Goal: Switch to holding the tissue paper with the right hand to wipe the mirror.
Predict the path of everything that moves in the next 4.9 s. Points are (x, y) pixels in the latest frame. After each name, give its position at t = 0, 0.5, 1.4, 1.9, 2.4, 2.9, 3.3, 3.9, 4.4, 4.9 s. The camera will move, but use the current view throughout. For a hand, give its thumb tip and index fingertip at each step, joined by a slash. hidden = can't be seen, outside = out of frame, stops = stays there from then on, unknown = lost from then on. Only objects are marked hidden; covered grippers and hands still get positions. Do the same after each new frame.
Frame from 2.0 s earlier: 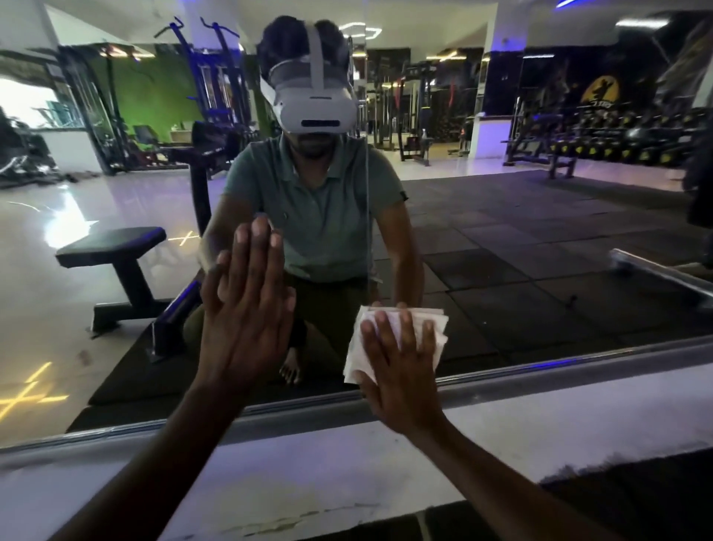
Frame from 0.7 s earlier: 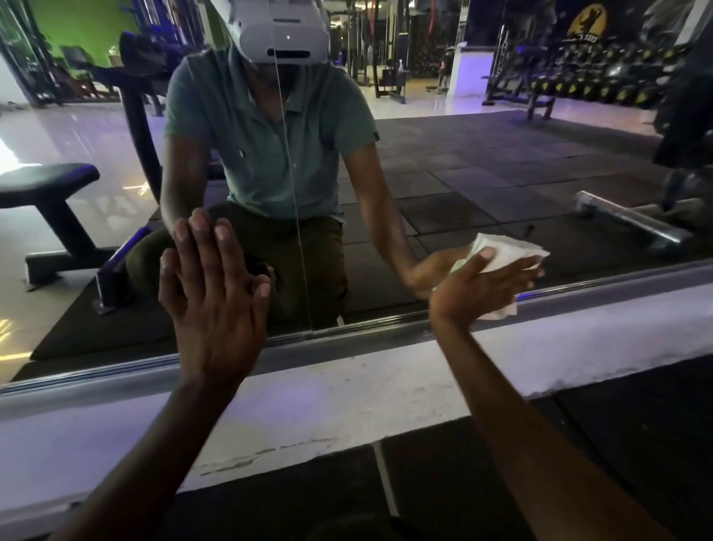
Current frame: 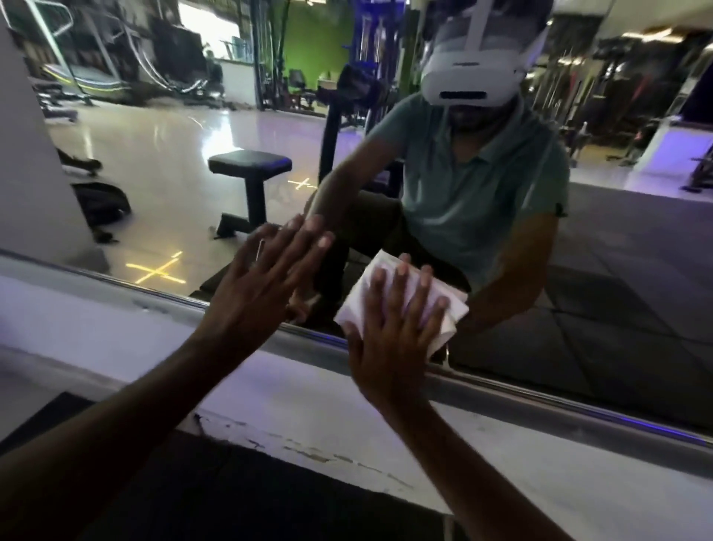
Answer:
folded white tissue paper: (401, 303) (251, 263) (252, 228) (388, 179) (387, 236) (409, 81) outside outside outside hidden
left hand: (299, 298)/(318, 230) (127, 246)/(86, 189) (109, 198)/(74, 140) (106, 158)/(65, 78) (179, 157)/(163, 85) (129, 121)/(144, 68) outside outside outside outside
right hand: (350, 316)/(384, 269) (204, 272)/(230, 226) (219, 241)/(273, 207) (349, 176)/(434, 152) (359, 215)/(441, 221) (363, 32)/(481, 30) outside outside unknown

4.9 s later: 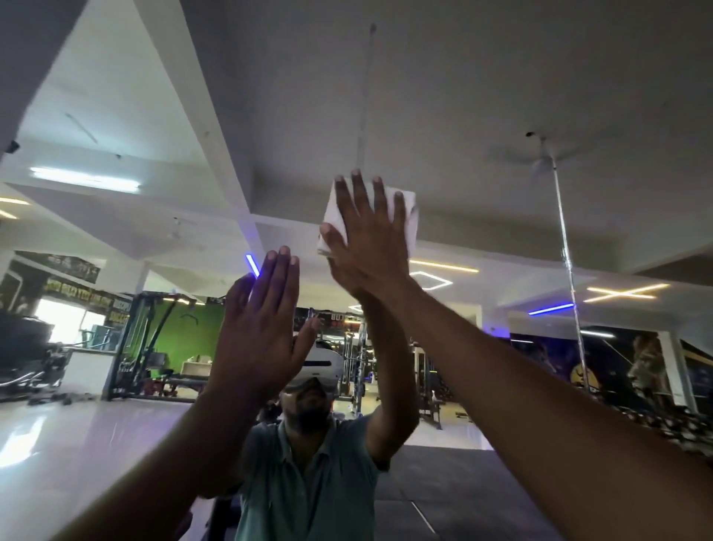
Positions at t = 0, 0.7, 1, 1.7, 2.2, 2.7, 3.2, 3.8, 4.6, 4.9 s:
folded white tissue paper: (369, 222) (409, 239) (497, 253) (461, 319) (553, 384) (588, 409) (600, 410) (579, 387) (547, 437) (378, 378)
left hand: (309, 312)/(286, 261) (309, 314)/(287, 263) (308, 313)/(285, 261) (310, 315)/(287, 265) (387, 368)/(366, 312) (381, 369)/(366, 313) (379, 368)/(367, 312) (374, 391)/(363, 332) (335, 391)/(333, 330) (272, 384)/(261, 323)
right hand: (325, 222)/(340, 180) (373, 250)/(381, 203) (465, 236)/(498, 214) (421, 311)/(448, 266) (519, 362)/(555, 331) (567, 384)/(602, 365) (575, 398)/(601, 364) (553, 376)/(583, 346) (514, 410)/(557, 389) (328, 380)/(355, 321)

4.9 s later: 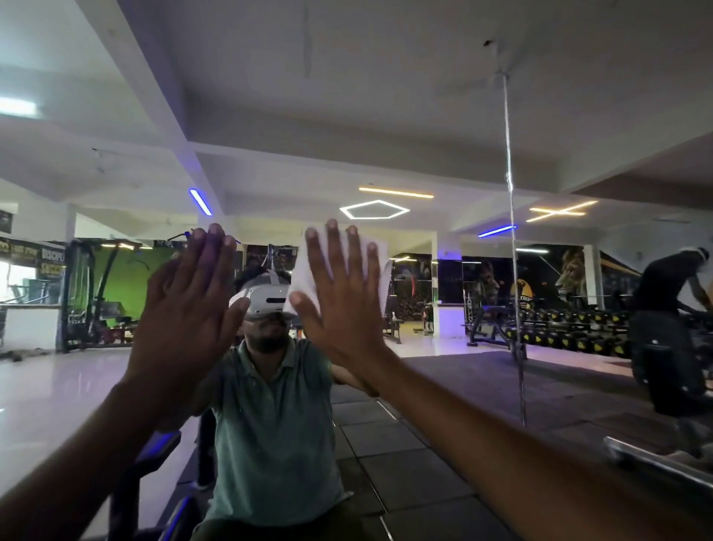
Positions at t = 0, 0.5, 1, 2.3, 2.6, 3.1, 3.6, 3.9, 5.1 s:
folded white tissue paper: (340, 281) (373, 274) (372, 246) (385, 391) (450, 402) (358, 483) (341, 421) (358, 410) (310, 363)
left hand: (241, 294)/(222, 239) (237, 300)/(207, 243) (151, 335)/(110, 278) (257, 406)/(235, 351) (251, 411)/(233, 356) (222, 519)/(219, 458) (220, 521)/(217, 460) (232, 521)/(218, 461) (239, 412)/(215, 361)
right hand: (294, 286)/(315, 232) (338, 271)/(373, 227) (336, 243)/(374, 202) (352, 387)/(385, 341) (422, 409)/(436, 360) (326, 509)/(327, 442) (307, 441)/(307, 382) (318, 414)/(350, 361) (264, 378)/(276, 320)

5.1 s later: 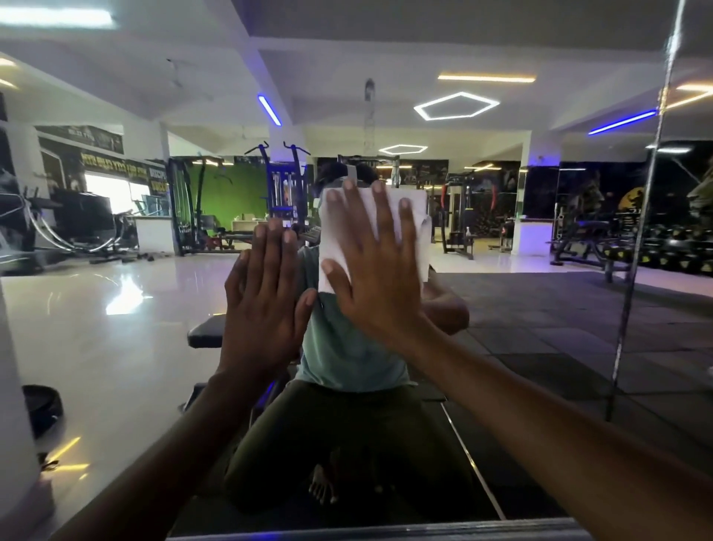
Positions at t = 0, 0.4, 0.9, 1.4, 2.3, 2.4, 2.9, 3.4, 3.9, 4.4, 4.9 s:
folded white tissue paper: (374, 240) (441, 241) (491, 342) (490, 435) (473, 499) (455, 500) (445, 510) (246, 510) (185, 481) (257, 447) (202, 377)
left hand: (306, 283)/(280, 232) (306, 284)/(281, 232) (301, 351)/(276, 302) (306, 445)/(271, 397) (323, 500)/(293, 457) (323, 503)/(293, 459) (319, 512)/(299, 459) (63, 509)/(26, 460) (12, 470)/outside (15, 468)/outside (67, 311)/(26, 265)
right hand: (328, 253)/(338, 192) (393, 243)/(426, 190) (453, 339)/(495, 298) (450, 442)/(481, 396) (438, 477)/(496, 466) (417, 481)/(472, 466) (420, 485)/(472, 481) (207, 482)/(282, 478) (139, 477)/(224, 446) (223, 460)/(280, 421) (174, 388)/(193, 332)

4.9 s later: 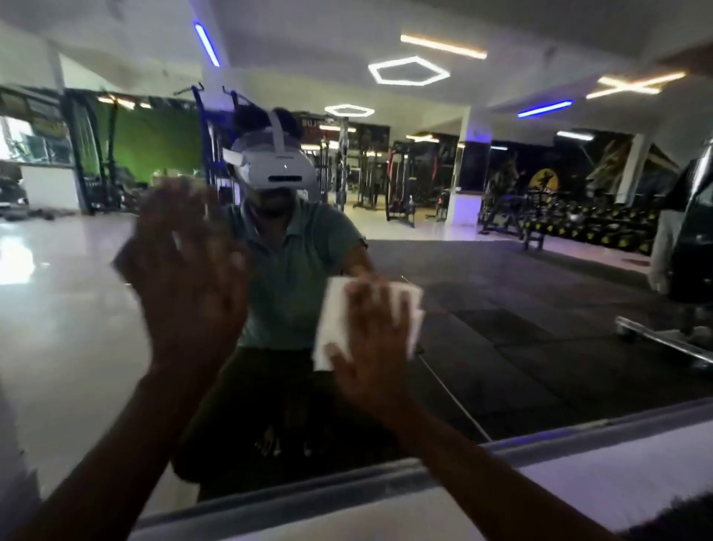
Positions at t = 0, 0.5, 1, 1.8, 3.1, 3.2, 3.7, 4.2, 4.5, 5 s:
folded white tissue paper: (369, 323) (345, 188) (446, 86) outside outside outside outside (452, 25) (603, 60) (594, 61)
left hand: (241, 259)/(201, 207) (281, 233)/(258, 171) (265, 47)/outside (288, 41)/outside outside outside outside (362, 22)/outside (359, 26)/outside (358, 19)/outside
right hand: (332, 336)/(359, 282) (288, 195)/(315, 124) (405, 54)/outside outside outside outside outside (405, 19)/outside (598, 12)/outside (589, 28)/outside

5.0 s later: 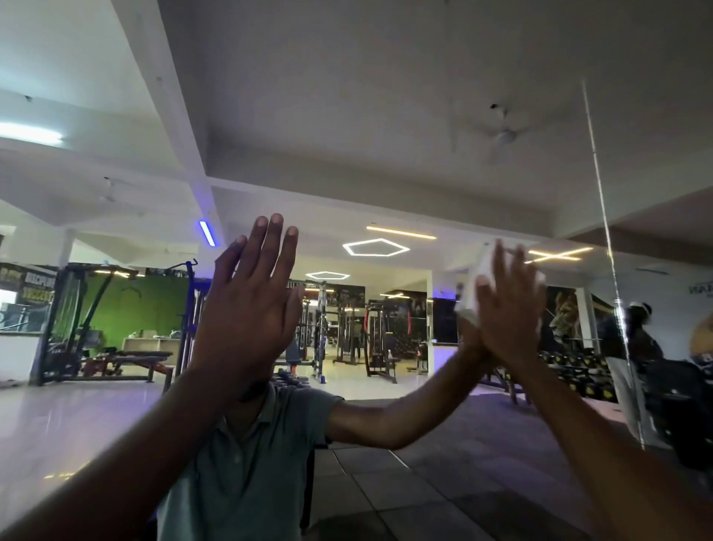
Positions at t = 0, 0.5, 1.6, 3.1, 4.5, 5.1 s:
folded white tissue paper: (498, 291) (443, 340) (256, 317) (404, 212) (362, 435) (360, 520)
left hand: (294, 281)/(284, 226) (283, 290)/(273, 235) (158, 368)/(146, 300) (193, 257)/(160, 192) (212, 412)/(199, 350) (171, 478)/(176, 408)
right hand: (485, 271)/(503, 243) (411, 332)/(424, 288) (198, 332)/(212, 272) (367, 174)/(403, 162) (322, 456)/(331, 388) (315, 537)/(336, 458)

